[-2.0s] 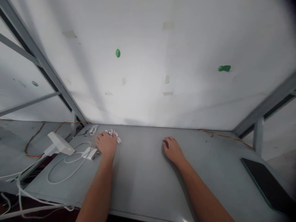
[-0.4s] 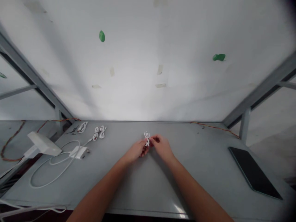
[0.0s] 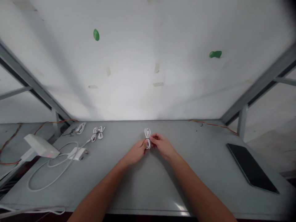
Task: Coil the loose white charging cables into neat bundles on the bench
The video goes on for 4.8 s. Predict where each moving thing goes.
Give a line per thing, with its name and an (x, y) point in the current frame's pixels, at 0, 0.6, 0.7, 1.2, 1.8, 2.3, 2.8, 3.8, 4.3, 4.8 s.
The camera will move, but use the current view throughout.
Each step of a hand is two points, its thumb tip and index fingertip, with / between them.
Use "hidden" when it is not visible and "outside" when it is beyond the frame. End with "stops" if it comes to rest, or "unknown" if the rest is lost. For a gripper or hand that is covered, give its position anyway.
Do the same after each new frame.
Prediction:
white charging cable: (148, 138) (147, 144) (146, 142) (135, 136) (155, 140) (173, 131) (182, 134) stops
white charging cable: (101, 133) (101, 133) (101, 133) (101, 133) (101, 133) (99, 130) (133, 129) (144, 144) (144, 146) (138, 140)
black twist tie: hidden hidden hidden (164, 149) (186, 152) stops
black twist tie: hidden hidden hidden hidden hidden hidden hidden hidden (151, 139) (177, 168)
left hand: (149, 139)/(149, 149) (154, 148)/(153, 133) (152, 144)/(153, 136) (136, 131)/(138, 135) (149, 143)/(151, 144) (111, 132)/(107, 131) (133, 133)/(133, 135) (148, 137)/(148, 139) (149, 140)/(148, 145) (140, 133)/(141, 138)
right hand: (148, 136)/(151, 140) (149, 137)/(151, 139) (149, 137)/(150, 139) (167, 148)/(167, 143) (159, 134)/(155, 133) (177, 131)/(177, 130) (157, 135)/(157, 136) (149, 140)/(148, 143) (155, 136)/(154, 138) (187, 144)/(192, 149)

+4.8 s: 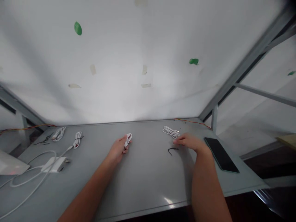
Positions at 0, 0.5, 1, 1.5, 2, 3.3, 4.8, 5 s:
white charging cable: (128, 141) (131, 139) (152, 135) (167, 130) stops
white charging cable: (77, 140) (77, 140) (77, 140) (112, 130) (138, 138) (137, 147) (118, 141) (120, 142)
black twist tie: hidden hidden hidden hidden (139, 136) (138, 144) hidden (191, 162)
left hand: (130, 134)/(131, 139) (132, 135)/(134, 141) (112, 132)/(109, 130) (111, 133)/(112, 134) (139, 140)/(138, 141) (139, 139)/(137, 143) (122, 138)/(115, 130) (121, 134)/(121, 132)
right hand: (174, 141)/(178, 145) (161, 159)/(160, 155) (156, 137)/(155, 139) (153, 133)/(151, 133) (142, 138)/(139, 134) (141, 141)/(142, 143) (166, 147)/(168, 138) (168, 157)/(167, 146)

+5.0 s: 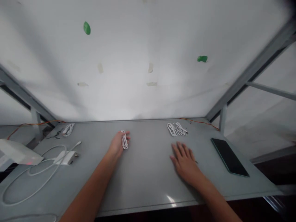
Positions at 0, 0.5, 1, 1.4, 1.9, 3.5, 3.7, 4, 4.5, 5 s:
white charging cable: (124, 140) (130, 139) (135, 140) (133, 141) (133, 141) (137, 136) (134, 137) (130, 136) (136, 126) (134, 129)
left hand: (126, 132)/(125, 130) (130, 131)/(132, 130) (135, 132)/(134, 130) (133, 132)/(131, 130) (133, 133)/(132, 132) unknown
right hand: (172, 157)/(172, 146) (137, 136)/(139, 139) (138, 137)/(137, 137) (137, 136)/(141, 134) (133, 145)/(135, 139) (141, 138)/(139, 140) (142, 141)/(140, 144) (149, 131)/(151, 133) (201, 113)/(198, 115) (149, 131)/(151, 134)

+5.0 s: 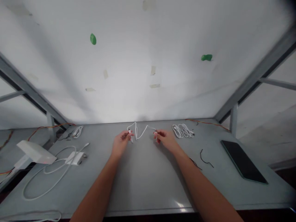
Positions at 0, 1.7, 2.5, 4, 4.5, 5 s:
white charging cable: (139, 131) (145, 142) (156, 150) (146, 142) (137, 142) (141, 146)
left hand: (132, 133)/(131, 133) (142, 139)/(144, 142) (141, 147)/(139, 142) (143, 139)/(142, 141) (130, 132)/(130, 136) unknown
right hand: (154, 133)/(155, 136) (143, 143)/(144, 141) (164, 143)/(164, 144) (160, 136)/(157, 131) (163, 134)/(162, 133) (144, 143)/(142, 144)

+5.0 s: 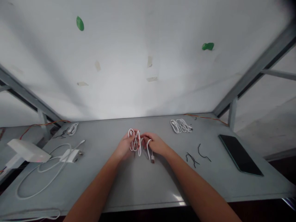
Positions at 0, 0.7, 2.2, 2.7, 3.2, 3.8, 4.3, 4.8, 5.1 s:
white charging cable: (138, 142) (144, 138) (137, 135) (139, 140) (139, 141) (139, 140) (139, 139) (138, 139) (136, 138)
right hand: (141, 139)/(139, 140) (145, 133)/(142, 132) (144, 136)/(146, 134) (152, 128)/(151, 124) (147, 132)/(146, 131) (144, 134)/(143, 134) (144, 133)/(145, 134) (148, 133)/(148, 134) (146, 145)/(148, 147)

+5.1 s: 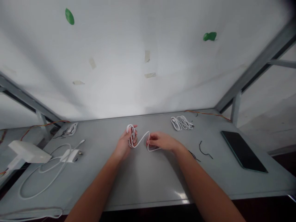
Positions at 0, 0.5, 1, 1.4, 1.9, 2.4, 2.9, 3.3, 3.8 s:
white charging cable: (135, 137) (138, 137) (140, 140) (139, 140) (135, 137) (129, 136) (135, 137) (143, 134) (144, 134)
left hand: (134, 128)/(137, 126) (136, 129)/(140, 130) (141, 131)/(144, 134) (138, 130)/(142, 133) (136, 129)/(138, 130) (128, 126)/(132, 126) (135, 129)/(136, 131) (144, 137)/(144, 131) (141, 134)/(141, 130)
right hand: (145, 143)/(148, 145) (148, 130)/(143, 130) (145, 135)/(143, 139) (146, 136)/(148, 137) (137, 142)/(135, 133) (143, 133)/(144, 142) (138, 139)/(142, 138) (140, 131)/(141, 130) (147, 128)/(147, 128)

